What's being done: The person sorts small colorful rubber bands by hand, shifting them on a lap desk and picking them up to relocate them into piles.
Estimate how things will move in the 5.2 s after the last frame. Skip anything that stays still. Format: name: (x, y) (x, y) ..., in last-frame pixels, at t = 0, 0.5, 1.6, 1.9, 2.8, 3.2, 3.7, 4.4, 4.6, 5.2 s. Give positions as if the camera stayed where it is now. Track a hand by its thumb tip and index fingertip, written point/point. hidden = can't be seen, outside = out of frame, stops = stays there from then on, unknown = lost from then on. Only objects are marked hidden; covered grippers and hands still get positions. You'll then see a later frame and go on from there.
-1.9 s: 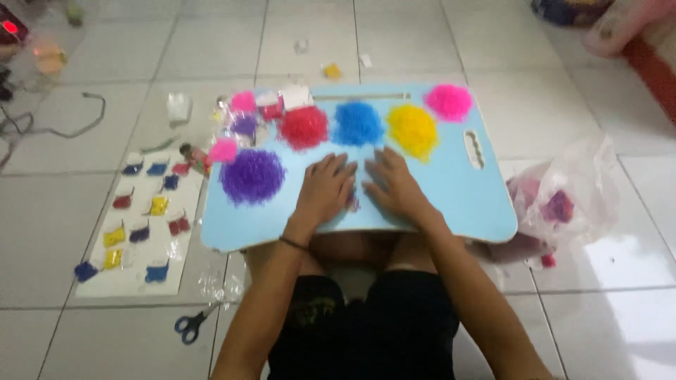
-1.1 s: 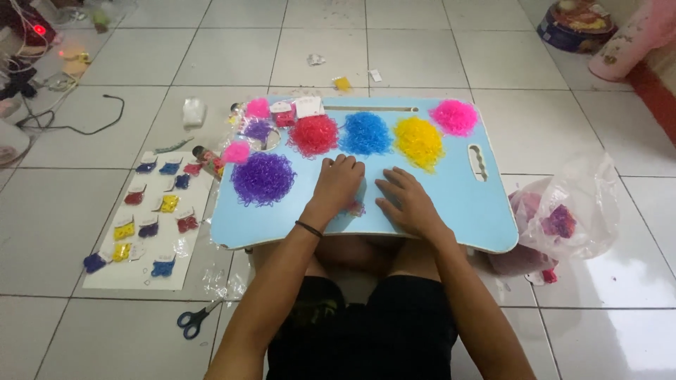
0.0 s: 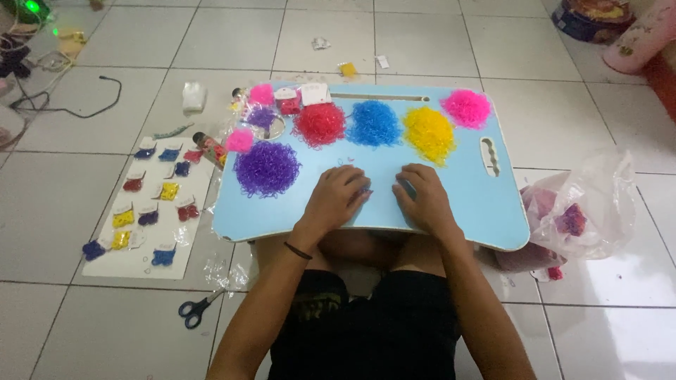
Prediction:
clump of mixed-color rubber bands: (360, 192) (361, 190) (354, 184) (360, 187) (350, 188) (350, 191) (341, 185) (365, 191) (362, 189) (354, 183)
left hand: (368, 196)/(368, 182) (369, 189)/(368, 177) (362, 188)/(363, 171) (357, 186)/(361, 174) (352, 180)/(356, 167) (359, 201)/(365, 181) (335, 177)/(340, 163) (376, 201)/(379, 169) (378, 201)/(380, 174) (354, 197)/(357, 172)
right hand: (397, 187)/(398, 180) (397, 186)/(397, 179) (396, 186)/(398, 177) (397, 187)/(398, 178) (395, 187)/(396, 177) (396, 187)/(397, 178) (395, 187)/(396, 178) (397, 188)/(397, 179) (397, 186)/(397, 178) (383, 202)/(381, 186)

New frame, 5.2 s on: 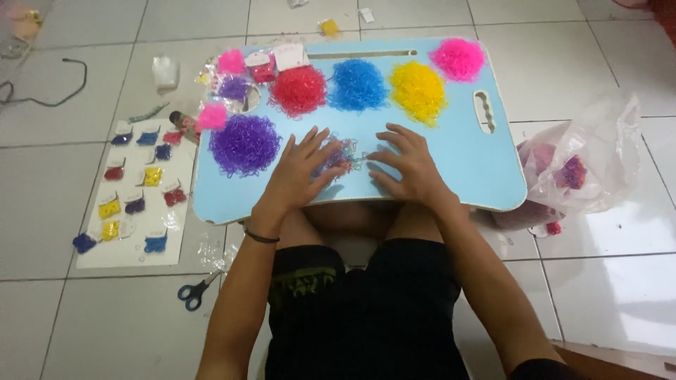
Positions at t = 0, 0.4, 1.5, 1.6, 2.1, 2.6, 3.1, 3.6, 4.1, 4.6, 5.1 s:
left hand: (340, 170)/(341, 144) (352, 190)/(351, 166) (351, 166)/(351, 154) (360, 173)/(364, 154) (362, 173)/(365, 153) (354, 169)/(357, 145) (353, 167)/(355, 148) (352, 166)/(352, 151) (352, 168)/(354, 159) (346, 167)/(351, 158) (348, 175)/(355, 169)
right hand: (370, 174)/(368, 157) (362, 181)/(360, 158) (362, 176)/(364, 148) (359, 178)/(364, 147) (362, 177)/(368, 148) (362, 177)/(362, 149) (358, 180)/(357, 149) (356, 185)/(356, 151) (359, 184)/(360, 155) (369, 177)/(364, 165) (372, 175)/(364, 160)

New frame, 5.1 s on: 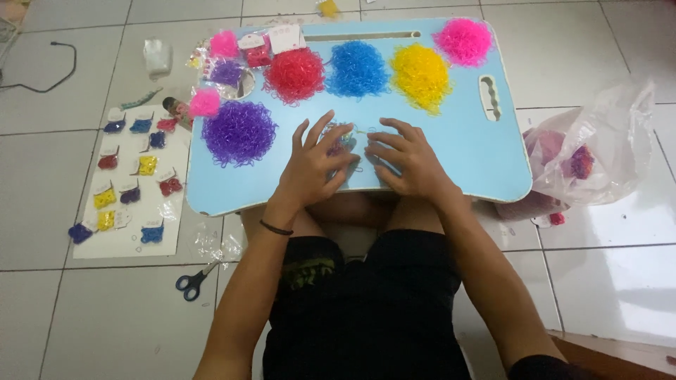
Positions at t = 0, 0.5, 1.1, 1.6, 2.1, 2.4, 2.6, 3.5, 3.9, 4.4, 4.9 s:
left hand: (349, 165)/(357, 159) (342, 156)/(348, 154) (341, 154)/(349, 152) (344, 145)/(343, 146) (341, 141)/(341, 127) (344, 145)/(343, 126) (348, 148)/(347, 127) (352, 157)/(353, 140) (352, 156)/(352, 138) (346, 159)/(354, 150) (354, 161)/(357, 141)
right hand: (373, 166)/(366, 151) (364, 179)/(359, 155) (362, 190)/(355, 156) (371, 166)/(377, 154) (379, 154)/(381, 152) (379, 153)/(385, 151) (376, 153)/(384, 151) (361, 181)/(359, 157) (362, 181)/(359, 158) (364, 180)/(359, 154) (363, 176)/(363, 158)

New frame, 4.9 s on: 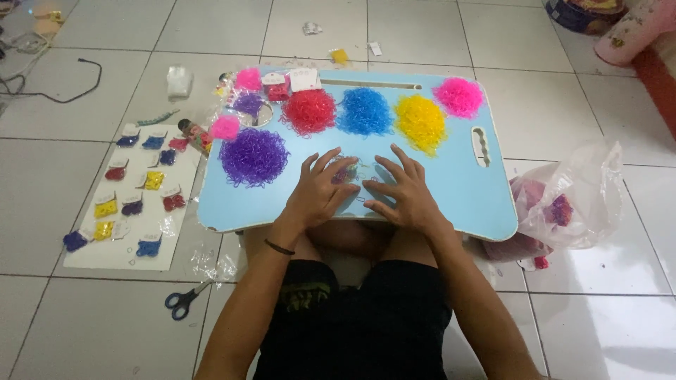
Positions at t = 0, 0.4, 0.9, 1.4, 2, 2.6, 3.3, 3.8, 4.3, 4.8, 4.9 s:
small bunch of red rubber bands: hidden hidden (377, 183) (375, 189) (389, 183) (389, 186) (394, 190) (403, 195) (404, 191) (343, 107) (324, 97)
left hand: (356, 188)/(359, 170) (354, 188)/(350, 186) (351, 186)/(350, 180) (350, 184)/(349, 177) (350, 183)/(347, 176) (350, 184)/(348, 175) (352, 184)/(349, 176) (350, 182)/(348, 176) (350, 183)/(349, 173) (345, 180)/(344, 169) (346, 177)/(343, 170)
right hand: (363, 203)/(363, 187) (378, 185)/(375, 182) (385, 182)/(382, 175) (379, 191)/(373, 185) (392, 190)/(392, 185) (391, 189)/(388, 182) (399, 206)/(392, 193) (408, 202)/(403, 199) (409, 198)/(407, 196) (347, 105)/(341, 104) (330, 97)/(322, 97)

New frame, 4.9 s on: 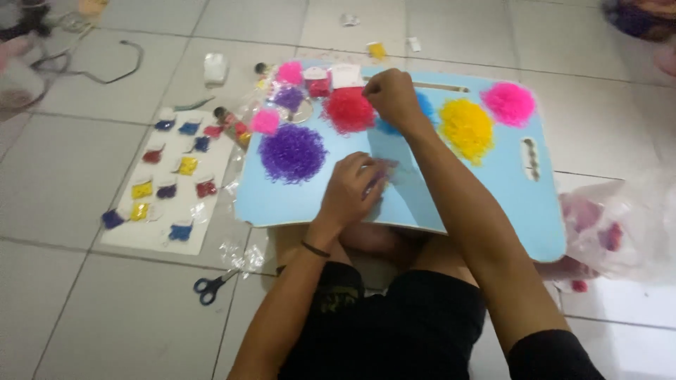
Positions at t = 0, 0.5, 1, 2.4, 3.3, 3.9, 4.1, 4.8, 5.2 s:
clump of mixed-color rubber bands: (380, 172) (381, 174) (382, 172) (378, 171) (375, 170) (362, 175) (364, 175) (404, 183) (395, 182)
left hand: (385, 179)/(382, 171) (381, 180)/(382, 164) (386, 176)/(384, 164) (371, 173)/(374, 157) (360, 170)/(374, 150) (356, 162)/(363, 148) (361, 163)/(368, 153) (373, 170)/(378, 163) (368, 167)/(373, 158)
right hand: (371, 94)/(363, 94) (402, 106)/(399, 95) (429, 227)/(438, 201) (412, 127)/(407, 117) (379, 181)/(379, 154) (359, 187)/(357, 169) (361, 195)/(358, 178) (384, 198)/(397, 157) (377, 176)/(375, 163)

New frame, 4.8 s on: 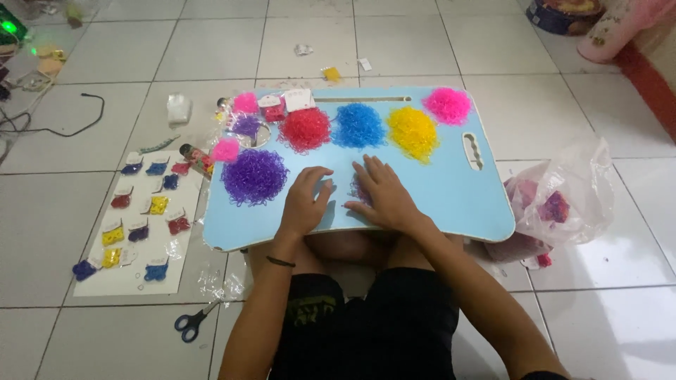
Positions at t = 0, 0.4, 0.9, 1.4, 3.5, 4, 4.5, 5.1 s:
clump of mixed-color rubber bands: (361, 188) (354, 189) (345, 189) (364, 184) (364, 191) (364, 191) (364, 191) (357, 193)
right hand: (345, 205)/(352, 165) (337, 186)/(334, 174) (345, 193)/(340, 178) (371, 200)/(375, 169) unknown

